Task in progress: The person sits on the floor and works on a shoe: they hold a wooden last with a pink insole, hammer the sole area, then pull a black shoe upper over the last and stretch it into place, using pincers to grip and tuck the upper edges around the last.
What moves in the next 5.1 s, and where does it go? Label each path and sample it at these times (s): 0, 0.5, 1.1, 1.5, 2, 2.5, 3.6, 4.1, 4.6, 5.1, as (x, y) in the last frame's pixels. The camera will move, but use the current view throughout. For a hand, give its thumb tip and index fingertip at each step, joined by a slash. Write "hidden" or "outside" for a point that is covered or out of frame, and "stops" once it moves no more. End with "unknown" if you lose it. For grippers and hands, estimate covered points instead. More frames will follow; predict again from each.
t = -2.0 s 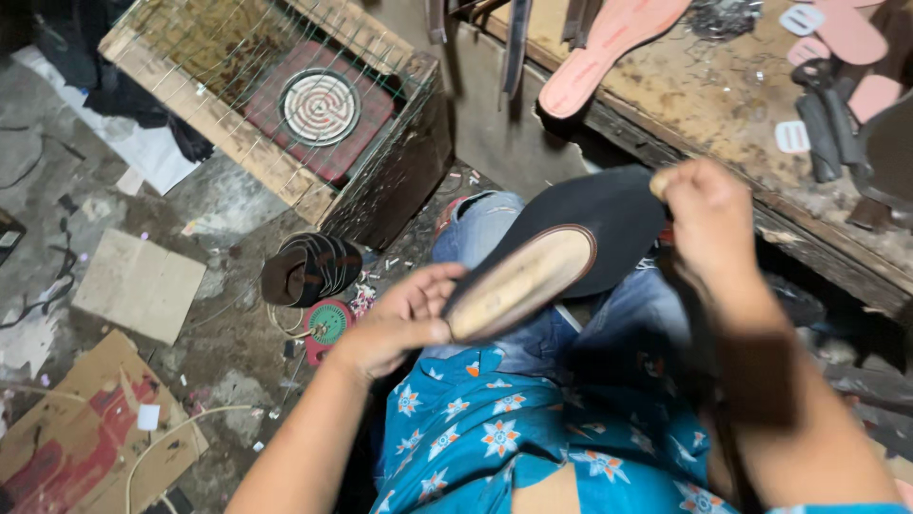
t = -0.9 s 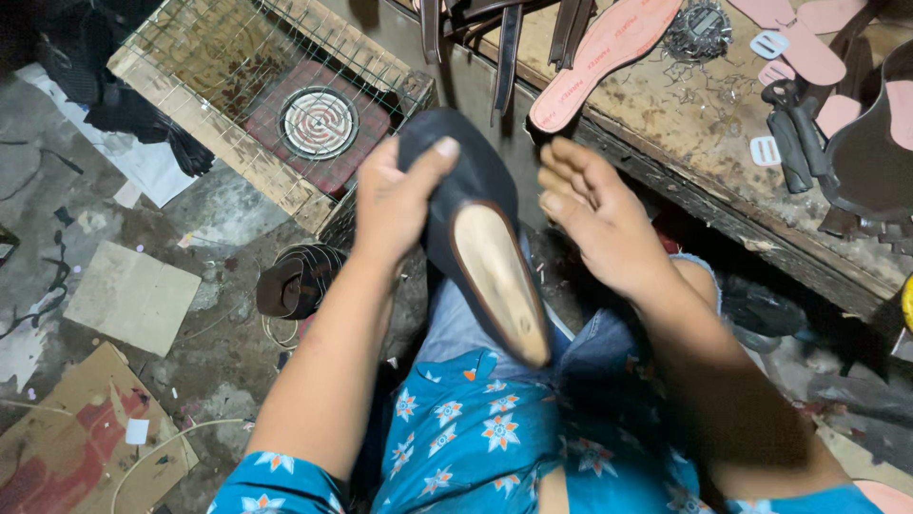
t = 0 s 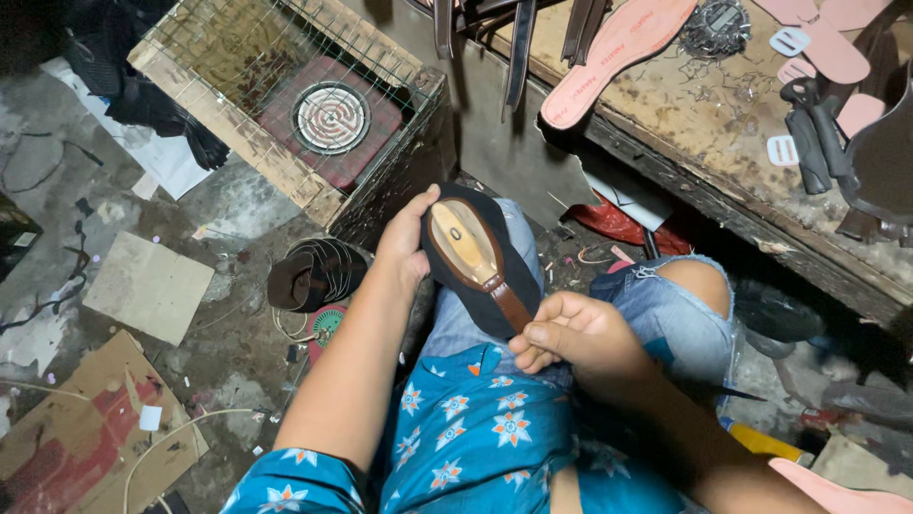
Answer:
wooden last with black shoe upper and pink insole: (479, 261) (477, 260) (480, 266) (387, 211) (426, 219) (476, 233) (563, 247) (560, 246) (523, 233) (526, 228)
metal pincers with gray handles: (810, 133) (810, 133) (810, 133) (810, 133) (810, 133) (810, 133) (810, 133) (810, 133) (810, 128) (910, 119)
left hand: (436, 187)/(457, 197) (420, 191)/(441, 196) (428, 208)/(442, 213) (315, 163)/(320, 163) (391, 181)/(365, 199) (485, 222)/(454, 221) (581, 276)/(558, 194) (562, 268)/(571, 219) (517, 222)/(521, 180) (534, 229)/(534, 188)
right hand: (536, 328)/(535, 332) (535, 332)/(557, 302) (515, 327)/(520, 287) outside outside (522, 257)/(537, 198) (601, 235)/(627, 164) (604, 223)/(641, 196) (794, 170)/(826, 152) (902, 174)/(906, 136)

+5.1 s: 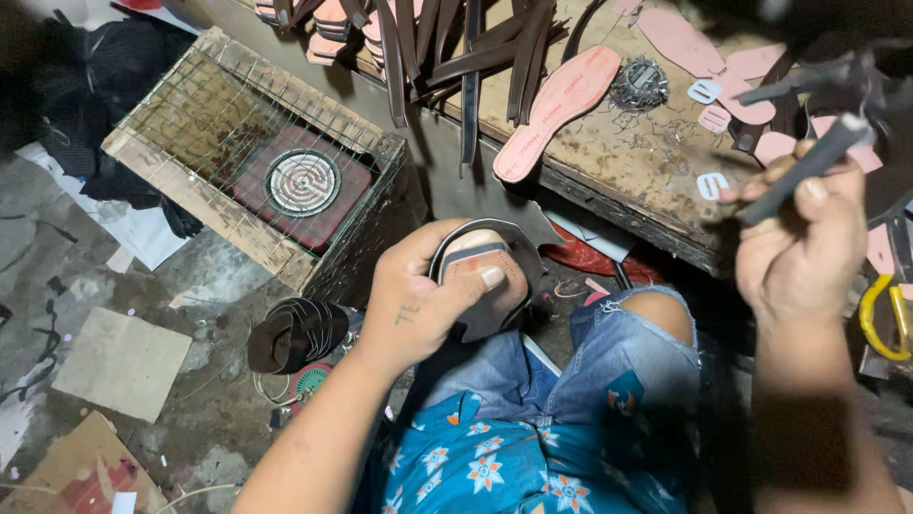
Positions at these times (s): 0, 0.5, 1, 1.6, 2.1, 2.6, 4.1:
wooden last with black shoe upper and pink insole: (482, 278) (515, 291) (514, 295) (505, 277) (516, 314) (521, 328) (479, 250)
metal pincers with gray handles: (806, 154) (620, 261) (578, 286) (597, 300) (637, 381) (649, 402) (476, 240)
left hand: (489, 279)/(486, 241) (520, 312)/(532, 274) (534, 320)/(532, 270) (518, 291)/(509, 241) (571, 342)/(584, 300) (586, 375)/(609, 329) (436, 206)/(450, 186)
right hand: (808, 201)/(806, 169) (576, 279)/(574, 252) (542, 278)/(556, 254) (590, 364)/(578, 307) (647, 445)/(624, 394) (665, 460)/(653, 410) (494, 291)/(511, 274)

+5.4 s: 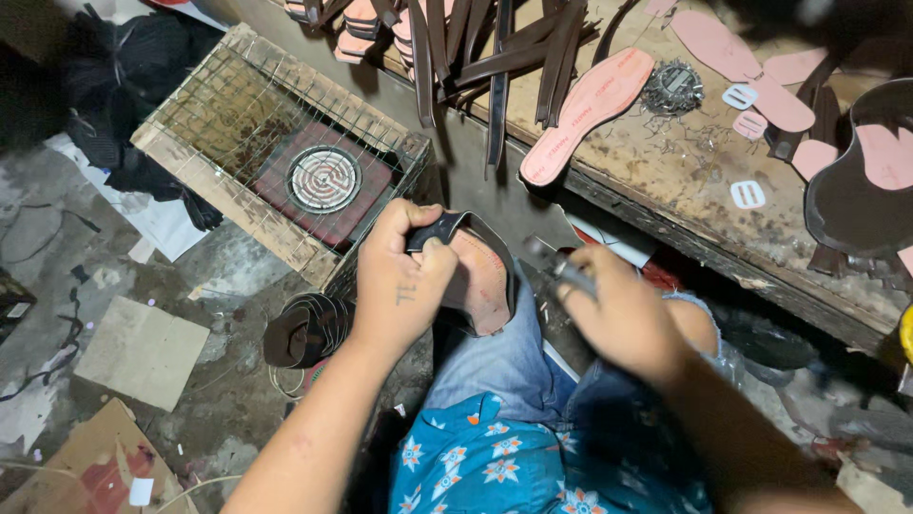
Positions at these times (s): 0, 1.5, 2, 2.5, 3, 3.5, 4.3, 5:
wooden last with black shoe upper and pink insole: (471, 271) (545, 364) (542, 369) (544, 369) (546, 368) (594, 356) (546, 329) (509, 324)
metal pincers with gray handles: (562, 268) (712, 196) stops
wooden-handled cobbler hammer: hidden (781, 436) (693, 388) (689, 383) (708, 414) hidden hidden hidden
left hand: (439, 242)/(438, 223) (597, 343)/(593, 341) (596, 348)/(596, 342) (598, 347)/(599, 341) (596, 346)/(592, 339) (589, 330)/(627, 311) (518, 297)/(531, 282) (462, 283)/(471, 286)
right hand: (568, 291)/(579, 264) (719, 451)/(737, 439) (659, 409)/(697, 390) (666, 406)/(703, 394) (671, 449)/(702, 423) (614, 424)/(606, 383) (593, 298)/(584, 286) (546, 393)/(568, 346)

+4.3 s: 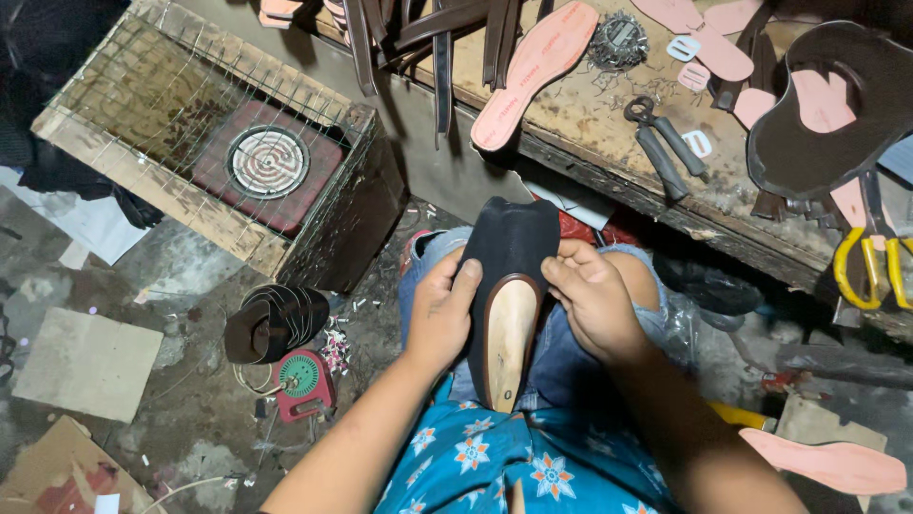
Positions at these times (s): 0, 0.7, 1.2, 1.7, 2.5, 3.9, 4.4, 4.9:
wooden last with black shoe upper and pink insole: (509, 297) (472, 295) (493, 285) (487, 278) (514, 276) (521, 281) stops
metal pincers with gray handles: (662, 144) (662, 144) (662, 144) (662, 144) (693, 111) (529, 342) (506, 272) (497, 292)
left hand: (478, 267)/(490, 251) (421, 259)/(432, 261) (455, 291)/(454, 306) (476, 276)/(463, 241) (474, 280)/(484, 252) (480, 323)/(493, 298) (466, 255)/(482, 244) (470, 272)/(489, 246)
right hand: (554, 262)/(544, 251) (514, 360)/(532, 312) (540, 261)/(531, 241) (502, 279)/(493, 255) (713, 119)/(695, 118) (523, 373)/(529, 377) (500, 294)/(517, 271) (505, 335)/(516, 315)

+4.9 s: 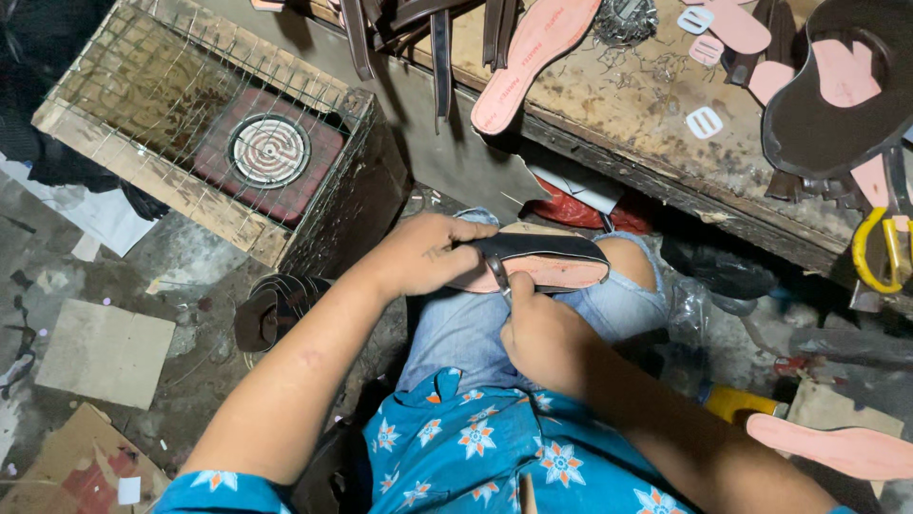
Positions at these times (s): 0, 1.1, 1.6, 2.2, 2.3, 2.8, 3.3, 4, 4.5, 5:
wooden last with black shoe upper and pink insole: (528, 260) (528, 259) (475, 233) (569, 247) (555, 263) (554, 285) (571, 265) (552, 267) (569, 274) (570, 280)
metal pincers with gray handles: (501, 278) (497, 275) (588, 237) (670, 260) (658, 287) (666, 297) (633, 256) (637, 284) (618, 273) (613, 288)
left hand: (473, 258)/(493, 231) (456, 288)/(491, 228) (470, 206)/(445, 142) (587, 258)/(591, 212) (595, 281)/(602, 220) (602, 310)/(624, 246) (591, 259)/(602, 217) (602, 281)/(614, 247) (586, 258)/(597, 230) (592, 262)/(611, 244)
right hand: (510, 322)/(521, 302) (508, 305)/(519, 286) (532, 277)/(550, 235) (642, 282)/(642, 271) (641, 318)/(638, 286) (644, 331)/(662, 312) (611, 256)/(629, 245) (632, 315)/(642, 283) (611, 287)/(623, 272) (617, 325)/(631, 292)

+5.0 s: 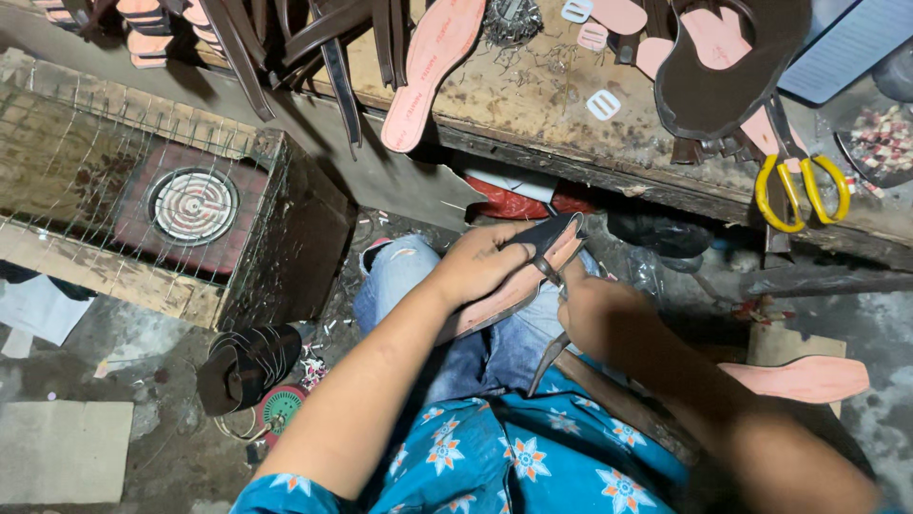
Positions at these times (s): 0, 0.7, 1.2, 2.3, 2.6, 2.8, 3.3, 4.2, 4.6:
wooden last with black shoe upper and pink insole: (514, 274) (492, 269) (501, 266) (458, 279) (481, 281) (456, 251) (451, 261) (434, 252) (401, 276)
metal pincers with gray handles: (551, 274) (577, 268) (596, 248) (586, 293) (545, 288) (605, 234) (575, 251) (542, 226) (526, 251)
left hand: (529, 252)/(545, 231) (531, 260)/(517, 239) (512, 266)/(502, 220) (371, 247)/(428, 241) (464, 278)/(495, 249) (442, 277)/(458, 220) (436, 290)/(454, 236) (432, 303)/(392, 257) (376, 298)/(395, 244)
right hand: (567, 308)/(574, 273) (578, 296)/(586, 267) (581, 275)/(590, 262) (562, 291)/(566, 261) (534, 264)/(537, 239) (558, 243)/(560, 226) (536, 269)/(536, 256) (510, 222)/(488, 205) (494, 259)/(483, 239)

